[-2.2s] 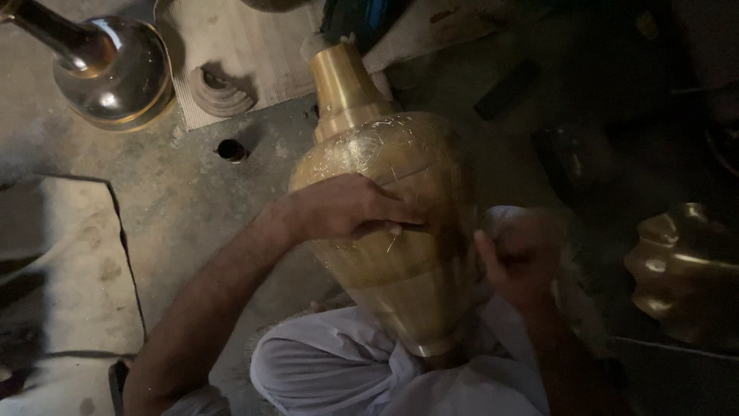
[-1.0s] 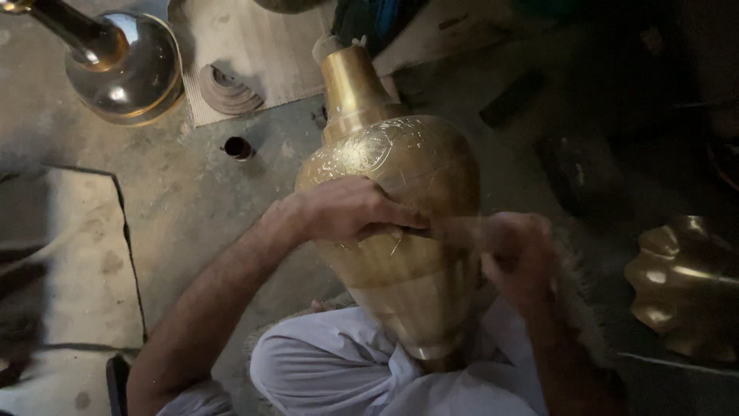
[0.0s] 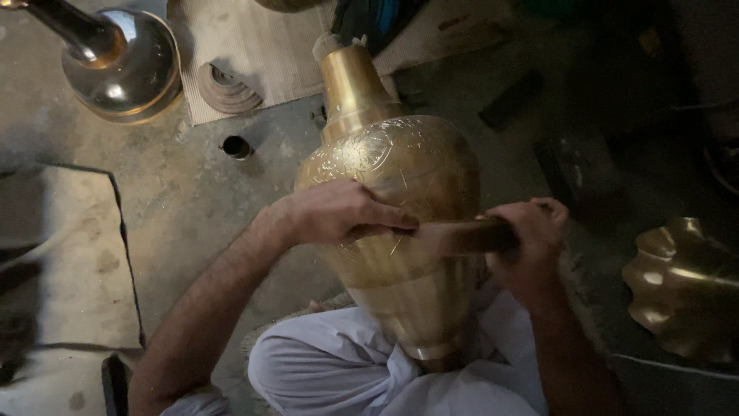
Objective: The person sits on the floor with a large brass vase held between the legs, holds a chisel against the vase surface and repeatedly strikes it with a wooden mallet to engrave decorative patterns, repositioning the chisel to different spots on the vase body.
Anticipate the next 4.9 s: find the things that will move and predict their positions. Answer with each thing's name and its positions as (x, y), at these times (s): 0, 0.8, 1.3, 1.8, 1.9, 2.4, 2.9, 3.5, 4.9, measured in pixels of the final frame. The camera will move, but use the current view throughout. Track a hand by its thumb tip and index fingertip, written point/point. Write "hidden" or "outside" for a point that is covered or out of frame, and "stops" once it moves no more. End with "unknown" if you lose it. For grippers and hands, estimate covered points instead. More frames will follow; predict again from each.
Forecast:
small metal chisel: (404, 231) (405, 227) (398, 220) (384, 203) (382, 201) (363, 193) (355, 195) (368, 200) (380, 210)
wooden mallet stick: (476, 237) (542, 219) (532, 210) (478, 166) (488, 139) (424, 137) (437, 123) (392, 132) (392, 163)
left hand: (390, 238)/(418, 225) (381, 234)/(412, 223) (375, 234)/(403, 214) (372, 224)/(384, 199) (373, 222)/(382, 194) (363, 215)/(364, 191) (365, 220)/(359, 187) (376, 222)/(366, 189) (384, 221)/(378, 203)
right hand: (480, 234)/(485, 221) (494, 212)/(505, 214) (479, 194)/(504, 184) (489, 174)/(489, 142) (474, 165)/(490, 127) (451, 154)/(449, 119) (497, 135)/(469, 96) (441, 154)/(424, 102) (436, 162)/(416, 133)

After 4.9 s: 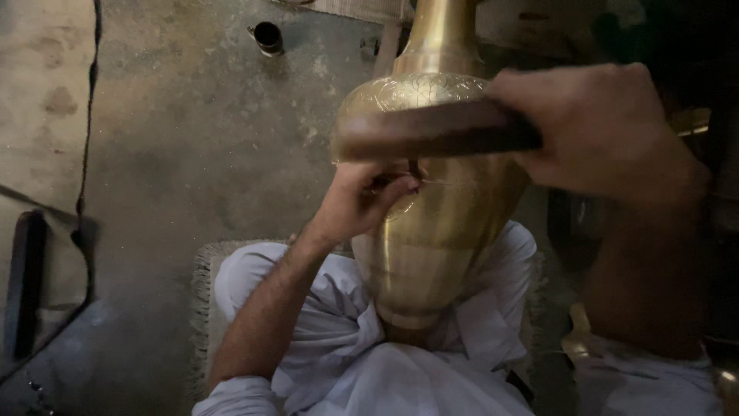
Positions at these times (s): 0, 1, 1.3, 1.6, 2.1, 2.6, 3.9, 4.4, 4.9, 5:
small metal chisel: (415, 172) (407, 164) (407, 163) (410, 170) (414, 174) (414, 189) (404, 182) (407, 195) (387, 187) (400, 178)
wooden mallet stick: (456, 128) (439, 75) (438, 125) (437, 115) (443, 133) (432, 150) (422, 143) (420, 156) (407, 127) (497, 136)
left hand: (413, 185)/(416, 164) (411, 190)/(412, 154) (408, 188)/(410, 156) (412, 195)/(411, 165) (415, 195)/(413, 161) (416, 201)/(415, 184) (412, 205)/(406, 174) (409, 208)/(402, 178) (381, 185)/(373, 160) (405, 194)/(405, 170)
right hand: (501, 144)/(498, 107) (463, 121)/(489, 65) (507, 149)/(487, 99) (498, 143)/(485, 94) (524, 145)/(499, 106) (500, 159)/(484, 119) (477, 154)/(468, 121) (484, 146)/(458, 125) (470, 189)/(480, 123) (473, 193)/(505, 135)

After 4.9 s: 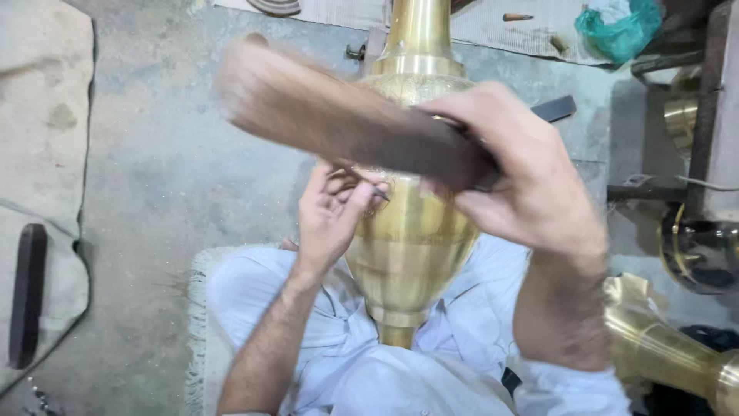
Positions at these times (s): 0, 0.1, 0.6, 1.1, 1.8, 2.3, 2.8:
small metal chisel: (372, 187) (383, 177) (428, 200) (425, 203) (424, 205) (422, 206) (409, 210)
wooden mallet stick: (375, 125) (466, 131) (467, 203) (510, 223) (461, 217) (484, 215) (463, 220)
left hand: (366, 185)/(358, 161) (389, 193)/(388, 170) (410, 214)/(437, 191) (406, 217)/(430, 197) (402, 217)/(425, 202) (398, 218)/(431, 202) (387, 218)/(428, 210)
right hand: (441, 183)/(442, 117) (448, 188)/(473, 129) (469, 243)/(492, 216) (491, 242)/(525, 212) (487, 247)/(511, 218) (483, 241)/(517, 221) (479, 248)/(506, 224)

